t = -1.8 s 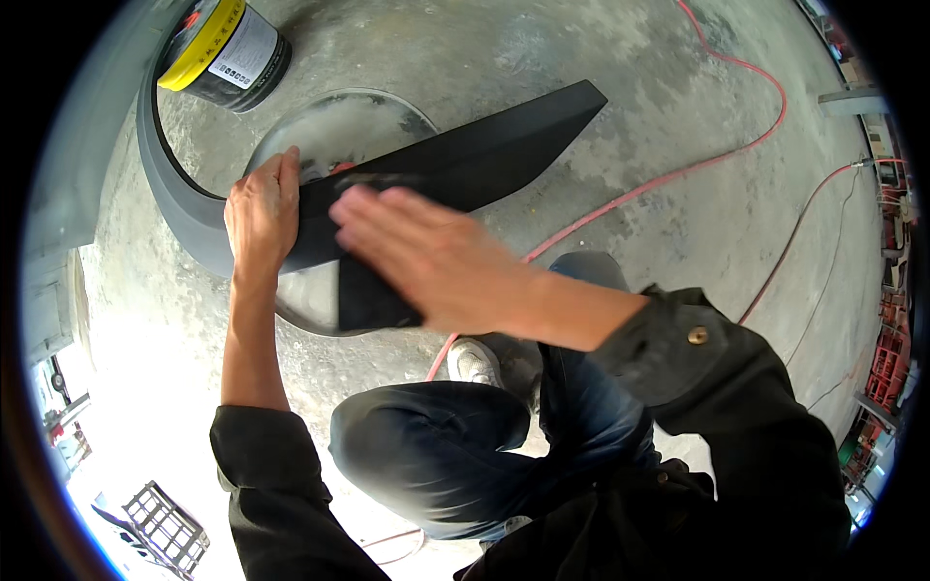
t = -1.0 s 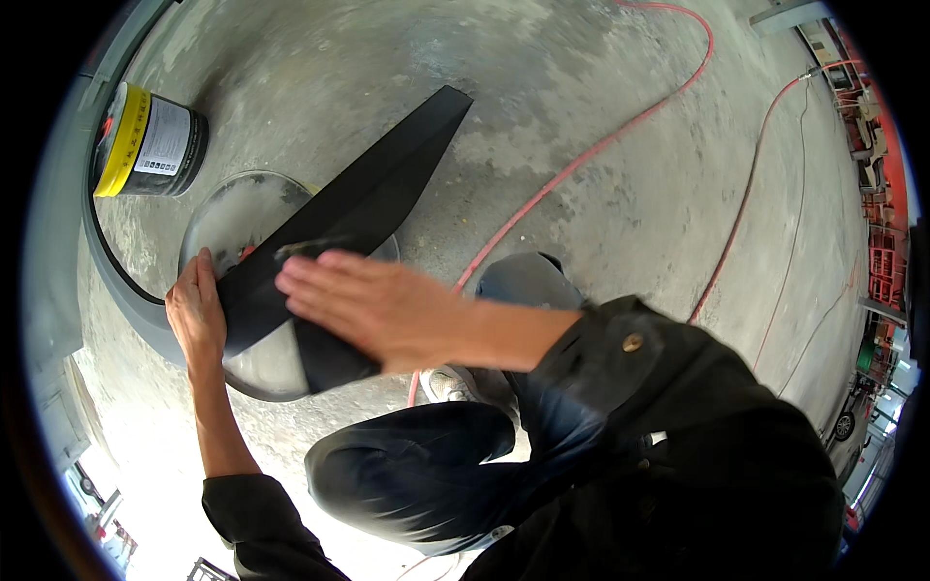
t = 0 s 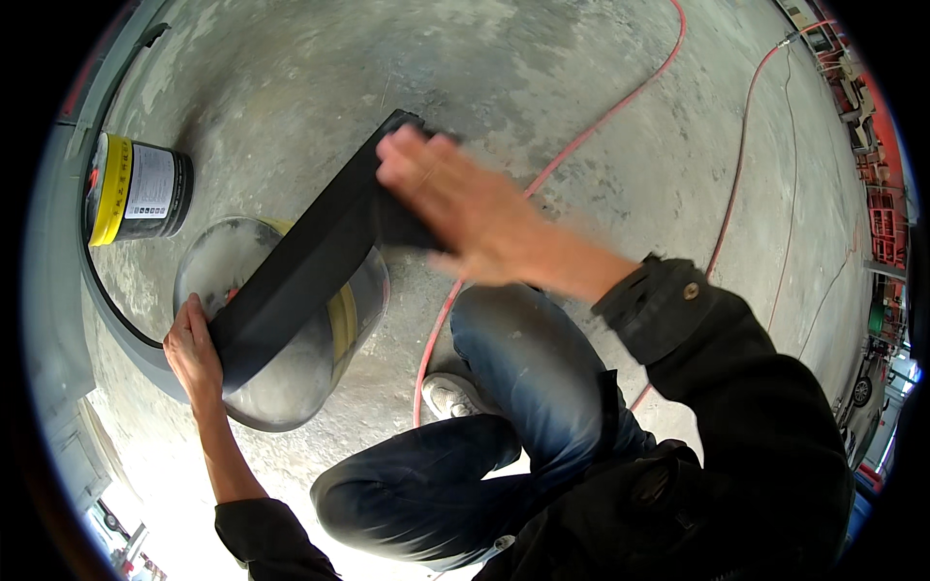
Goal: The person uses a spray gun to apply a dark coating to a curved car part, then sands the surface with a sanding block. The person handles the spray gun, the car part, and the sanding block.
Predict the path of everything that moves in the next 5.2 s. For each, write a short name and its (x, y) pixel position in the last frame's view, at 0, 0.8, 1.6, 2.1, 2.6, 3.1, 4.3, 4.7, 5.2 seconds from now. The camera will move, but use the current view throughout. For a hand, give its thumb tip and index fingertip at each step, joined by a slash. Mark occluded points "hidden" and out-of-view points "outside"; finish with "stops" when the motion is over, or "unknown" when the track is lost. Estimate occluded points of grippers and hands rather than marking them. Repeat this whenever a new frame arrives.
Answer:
black folded sandpaper sheet: (408, 203) (292, 399) (542, 145) (610, 200) (568, 200) (419, 413) (464, 292) (371, 336) (348, 367)
left hand: (189, 297)/(197, 318) (193, 291)/(203, 314) (193, 289)/(204, 307) (422, 324)/(384, 247) (359, 414)/(308, 352) (404, 482)/(374, 446) (252, 372)/(247, 364) (197, 289)/(204, 299) (204, 289)/(211, 306)
right hand: (420, 260)/(383, 174) (307, 408)/(256, 372) (537, 162)/(521, 100) (605, 221)/(590, 189) (592, 221)/(569, 186) (444, 442)/(438, 422) (424, 317)/(371, 277) (382, 312)/(329, 294) (372, 359)/(309, 330)

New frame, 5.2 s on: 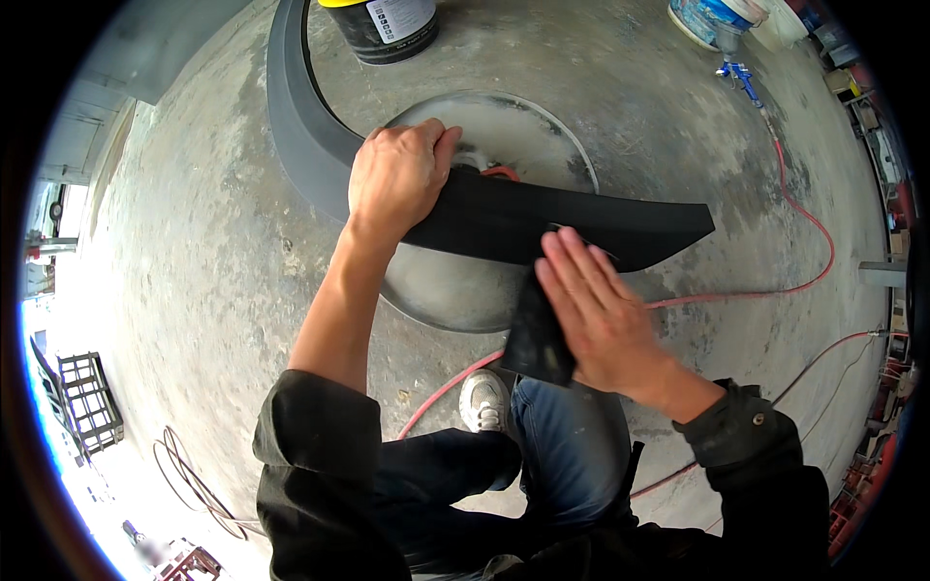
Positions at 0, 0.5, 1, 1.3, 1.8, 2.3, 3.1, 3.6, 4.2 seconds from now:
black folded sandpaper sheet: (542, 320) (565, 308) (585, 320) (650, 295) (725, 280) (480, 255) (443, 252) (388, 240) (358, 262)
left hand: (454, 133)/(433, 150) (449, 131)/(427, 149) (445, 128)/(423, 148) (429, 132)/(410, 152) (432, 131)/(411, 153) (442, 132)/(422, 153) (441, 127)/(422, 148) (399, 109)/(394, 124) (375, 86)/(390, 107)
right hand: (564, 330)/(544, 264) (573, 323)/(567, 255) (585, 338)/(590, 261) (638, 327)/(656, 249) (695, 311)/(725, 245) (503, 300)/(496, 198) (468, 292)/(459, 197) (403, 285)/(412, 180) (379, 273)/(345, 205)

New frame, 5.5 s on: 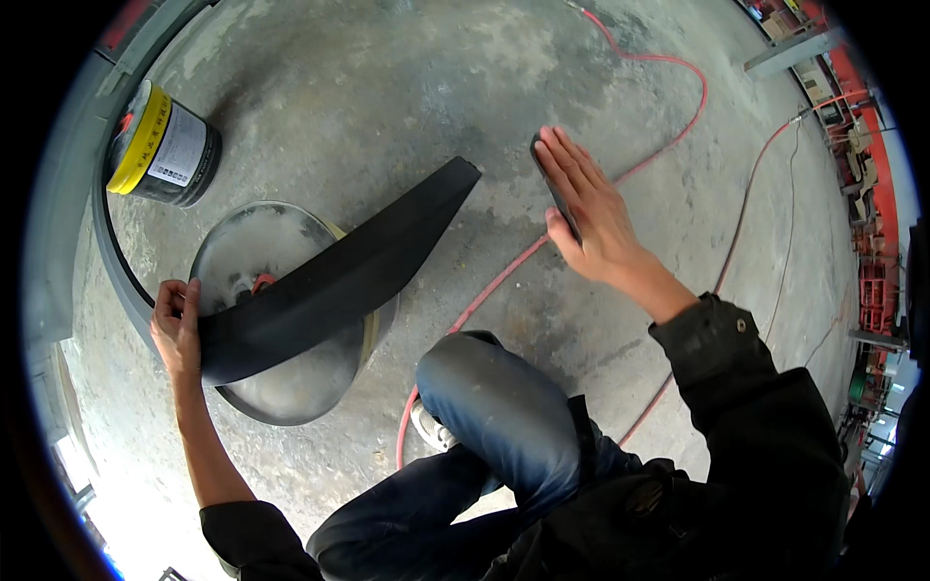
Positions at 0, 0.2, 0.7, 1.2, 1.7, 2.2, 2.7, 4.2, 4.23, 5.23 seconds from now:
black folded sandpaper sheet: (554, 189) (329, 334) (414, 263) (435, 217) (443, 218) (286, 366) (592, 195) (560, 16) (556, 19) outside
left hand: (190, 281)/(186, 296) (192, 278)/(186, 294) (194, 283)/(189, 299) (196, 283)/(189, 299) (200, 274)/(193, 291) (207, 272)/(199, 289) (208, 277)/(201, 292) (624, 217)/(581, 231) (640, 224)/(599, 237) (817, 215)/(802, 191)
right hand: (527, 220)/(527, 152) (356, 347)/(316, 275) (436, 267)/(412, 190) (450, 253)/(436, 169) (471, 247)/(445, 179) (332, 383)/(281, 318) (600, 218)/(582, 167) outside/(559, 41) outside/(557, 44) outside

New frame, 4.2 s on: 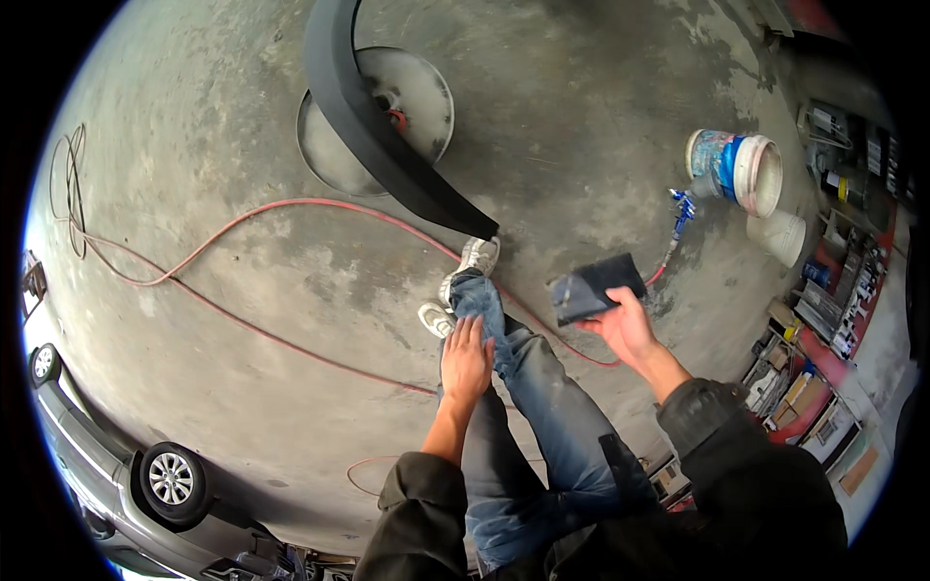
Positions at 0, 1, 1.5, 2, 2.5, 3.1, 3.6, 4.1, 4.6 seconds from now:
black folded sandpaper sheet: (596, 289) (703, 350) (761, 289) (781, 226) (775, 194) (716, 178) hidden hidden hidden
pink cloth rag: hidden hidden hidden (720, 151) (720, 151) (720, 151) (757, 170) (794, 189) (791, 192)
left hand: (491, 340)/(478, 318) (537, 458)/(546, 443) (656, 372)/(643, 353) (695, 330)/(673, 317) (714, 307)/(694, 289) (733, 330)/(713, 315) (746, 290)/(737, 268) (769, 195)/(772, 173) (765, 198)/(759, 189)
right hand: (608, 289)/(581, 288) (704, 352)/(698, 351) (762, 293)/(758, 296) (782, 231)/(779, 232) (777, 195)/(774, 196) (722, 177)/(718, 173) (756, 186)/(752, 191) (819, 218)/(814, 218) (815, 211)/(810, 210)

